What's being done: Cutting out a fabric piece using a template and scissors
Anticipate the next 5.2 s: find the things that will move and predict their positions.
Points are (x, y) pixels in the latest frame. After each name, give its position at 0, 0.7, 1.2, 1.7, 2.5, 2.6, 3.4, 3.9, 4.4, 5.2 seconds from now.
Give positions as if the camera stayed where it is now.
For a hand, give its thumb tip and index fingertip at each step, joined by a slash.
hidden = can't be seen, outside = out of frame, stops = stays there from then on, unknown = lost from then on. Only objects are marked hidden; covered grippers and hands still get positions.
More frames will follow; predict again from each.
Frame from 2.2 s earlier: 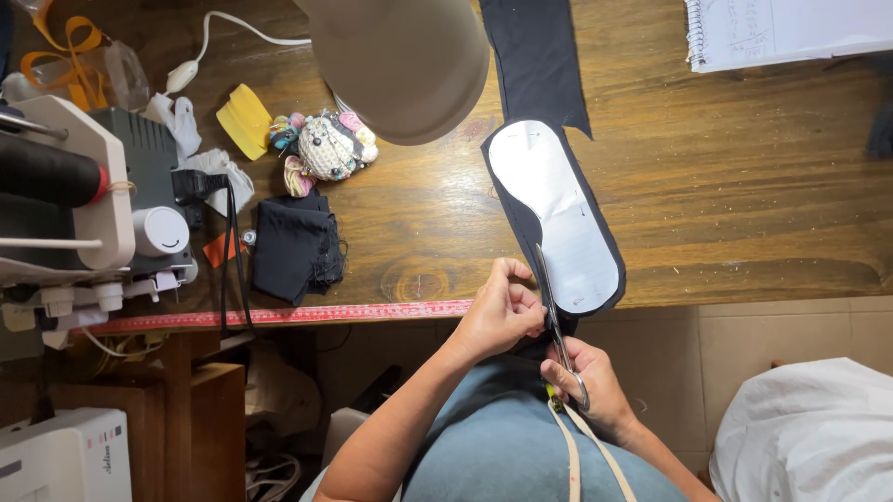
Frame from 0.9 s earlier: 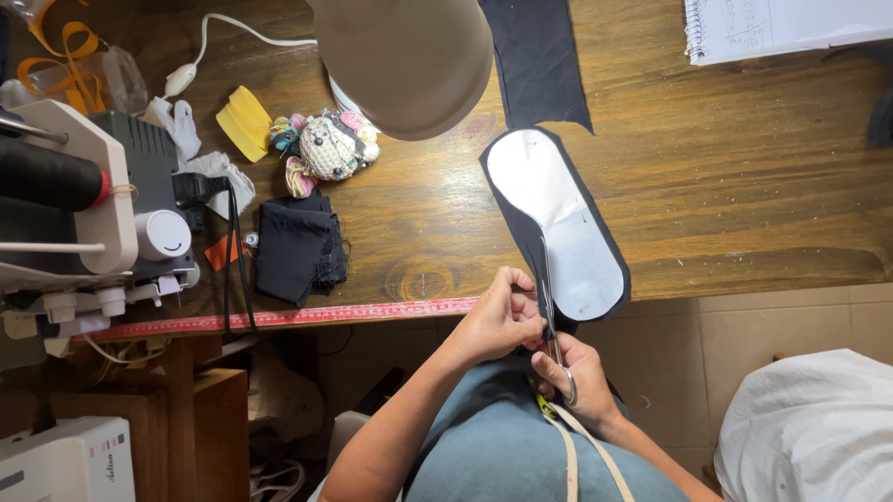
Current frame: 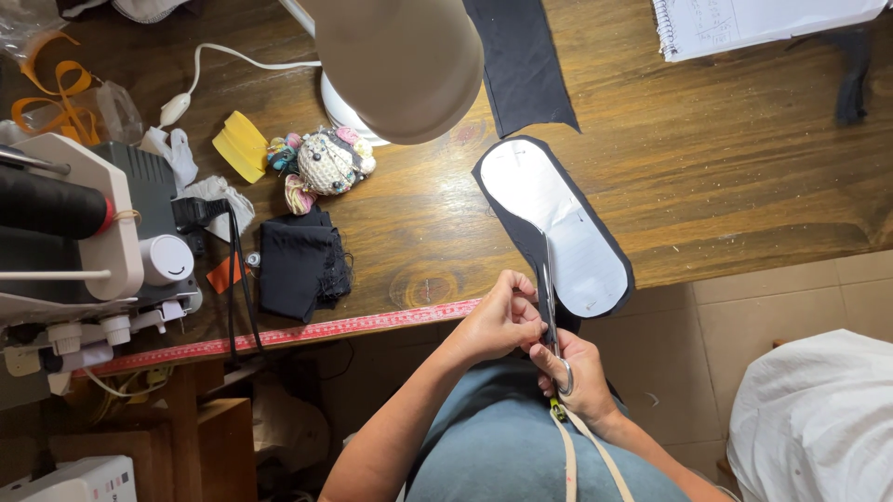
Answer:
metal scissors: (551, 315) (558, 301) (556, 301) (565, 294) (573, 283) (577, 281) (580, 253) (609, 239) (607, 241) (586, 224)
black fabric with pinned white template: (557, 226) (553, 226) (552, 224) (543, 223) (543, 221) (542, 222) (529, 219) (553, 209) (557, 205) (550, 203)
left hand: (541, 327)/(529, 298) (535, 329)/(525, 295) (519, 263)/(525, 248) (515, 255)/(524, 256) (520, 255)/(525, 250) (519, 255)/(525, 249) (506, 256)/(515, 248) (494, 215)/(501, 173) (550, 236)/(524, 218) (522, 228)/(533, 239)
right hand: (532, 345)/(529, 348) (545, 328)/(548, 338) (541, 330)/(551, 344) (567, 321)/(561, 338) (570, 312)/(593, 326) (577, 308)/(596, 320) (596, 289)/(617, 289) (636, 269)/(654, 273) (621, 265)/(648, 272) (608, 243)/(619, 258)

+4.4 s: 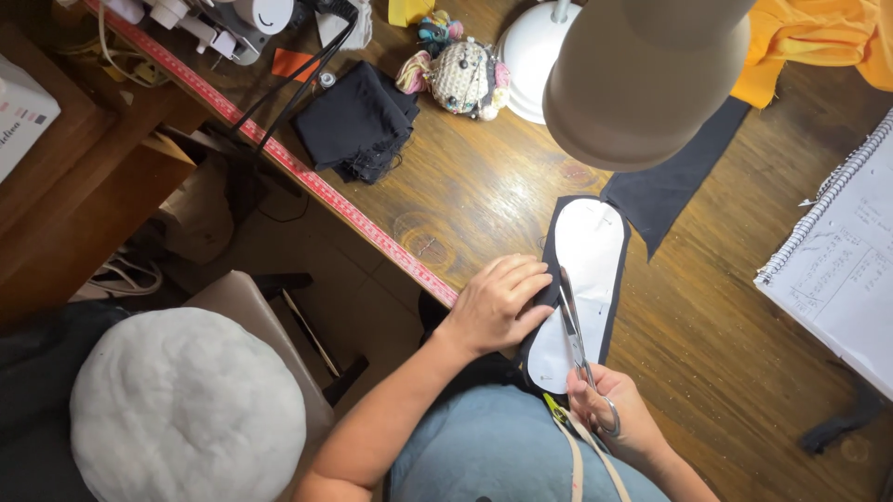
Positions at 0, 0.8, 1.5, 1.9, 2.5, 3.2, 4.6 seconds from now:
metal scissors: (579, 350) (580, 325) (575, 327) (580, 339) (605, 212) (600, 204) (596, 202)
left hand: (550, 307)/(549, 275) (542, 282)/(540, 297) (543, 287)/(538, 298) (547, 301)/(542, 290) (558, 254)/(549, 227) (557, 250)/(562, 209) (580, 234)/(576, 180)
right hand: (570, 376)/(581, 399) (583, 356)/(573, 370) (559, 352)/(564, 372) (567, 372)/(580, 392) (584, 246)/(610, 231) (580, 236)/(600, 226) (590, 238)/(602, 225)

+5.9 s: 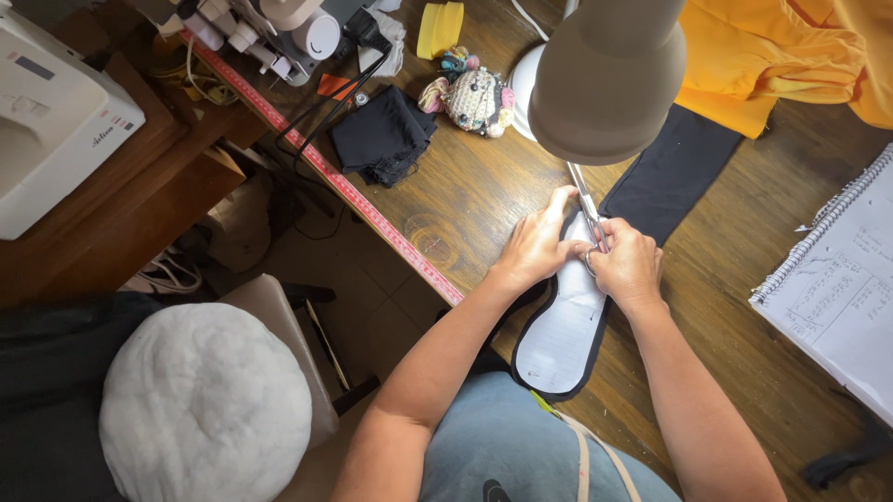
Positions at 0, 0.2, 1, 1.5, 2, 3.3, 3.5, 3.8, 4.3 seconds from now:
left hand: (577, 247)/(576, 193) (562, 248)/(571, 194) (564, 259)/(575, 255) (547, 250)/(557, 234) (553, 233)/(561, 224) (560, 238)/(566, 196) (553, 237)/(562, 207) (561, 245)/(565, 228) (551, 254)/(563, 222)

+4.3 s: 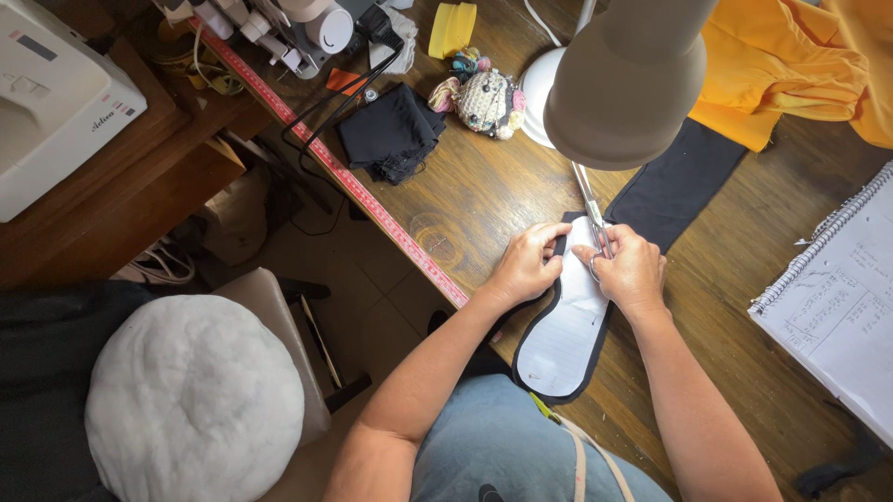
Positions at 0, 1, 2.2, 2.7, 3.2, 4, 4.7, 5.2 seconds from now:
metal scissors: (593, 212) (584, 208) (587, 205) (594, 217) (590, 339) (569, 323) (567, 326) (561, 307)
left hand: (556, 258)/(569, 227) (552, 255)/(556, 205) (559, 242)/(566, 234) (546, 254)/(559, 237) (535, 260)/(556, 232) (536, 261)/(548, 226) (529, 261)/(547, 224) (530, 264)/(544, 218)
right hand: (577, 248)/(597, 244) (568, 241)/(580, 230) (585, 237)/(581, 228) (573, 243)/(586, 240) (596, 357)/(586, 382) (555, 348)/(564, 366) (548, 353)/(567, 367) (554, 329)/(563, 348)

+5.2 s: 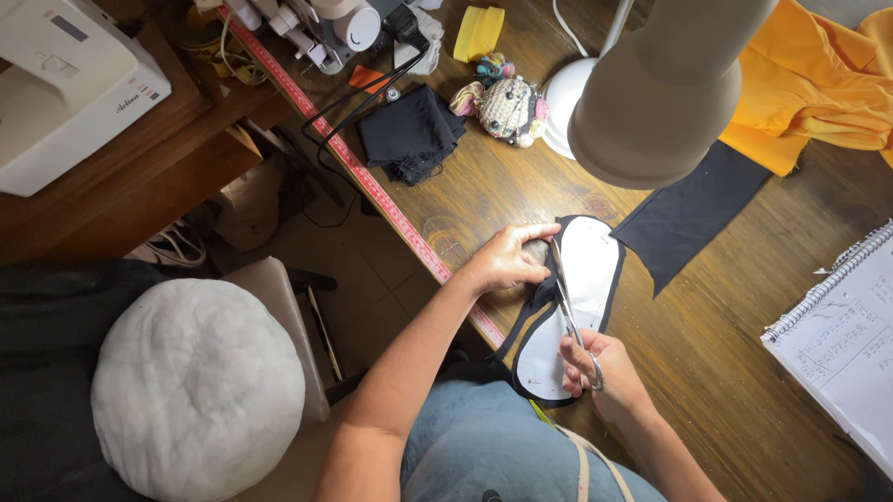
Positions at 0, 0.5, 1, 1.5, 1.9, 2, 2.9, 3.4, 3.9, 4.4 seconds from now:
metal scissors: (571, 319) (567, 314) (565, 316) (559, 306) (554, 293) (554, 295) (657, 384) (657, 384) (654, 428) (631, 374)
black fabric with pinned white template: (575, 307) (575, 306) (576, 307) (572, 308) (570, 307) (570, 308) (574, 327) (520, 251) (540, 276) (534, 283)
narrow black fabric scrap: (537, 297) (538, 296) (537, 298) (532, 299) (531, 298) (531, 300) (488, 178) stops
left hand: (542, 273)/(559, 228) (539, 270)/(558, 227) (544, 271)/(535, 210) (543, 270)/(528, 244) (541, 272)/(526, 246) (540, 273)/(526, 246) (557, 250)/(560, 222) (461, 271)/(432, 257) (562, 363)/(565, 365) (531, 396)/(523, 416)
right hand: (563, 340)/(570, 360) (552, 339)/(558, 359) (547, 340)/(555, 356) (543, 328)/(555, 355) (537, 316)/(549, 338) (535, 318)/(547, 339) (614, 407)/(634, 423) (620, 415)/(640, 422) (616, 460)/(615, 449) (558, 369)/(586, 379)

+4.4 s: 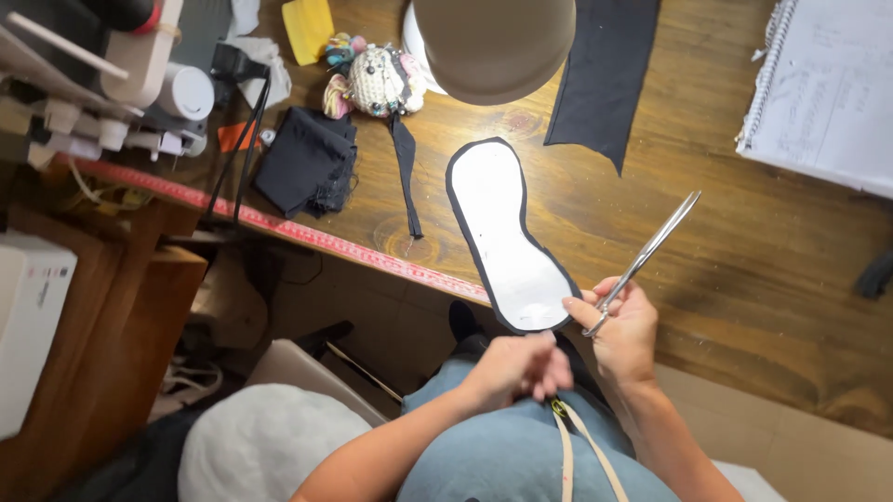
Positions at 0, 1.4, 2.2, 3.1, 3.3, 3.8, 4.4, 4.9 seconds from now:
metal scissors: (638, 264) (573, 379) (578, 363) (589, 353) (592, 352) (602, 352) (635, 369) (585, 412)
left hand: (560, 340)/(564, 362) (582, 301)/(602, 303) (540, 338)/(578, 291) (536, 315)/(572, 299) (537, 315)/(570, 301) (530, 314)/(563, 305) stops
right hand: (571, 299)/(601, 292) (540, 413)/(550, 403) (548, 385)/(556, 377) (559, 376)/(572, 378) (563, 381)/(581, 384) (578, 392)/(617, 389) (592, 395)/(611, 401) (554, 442)/(563, 444)

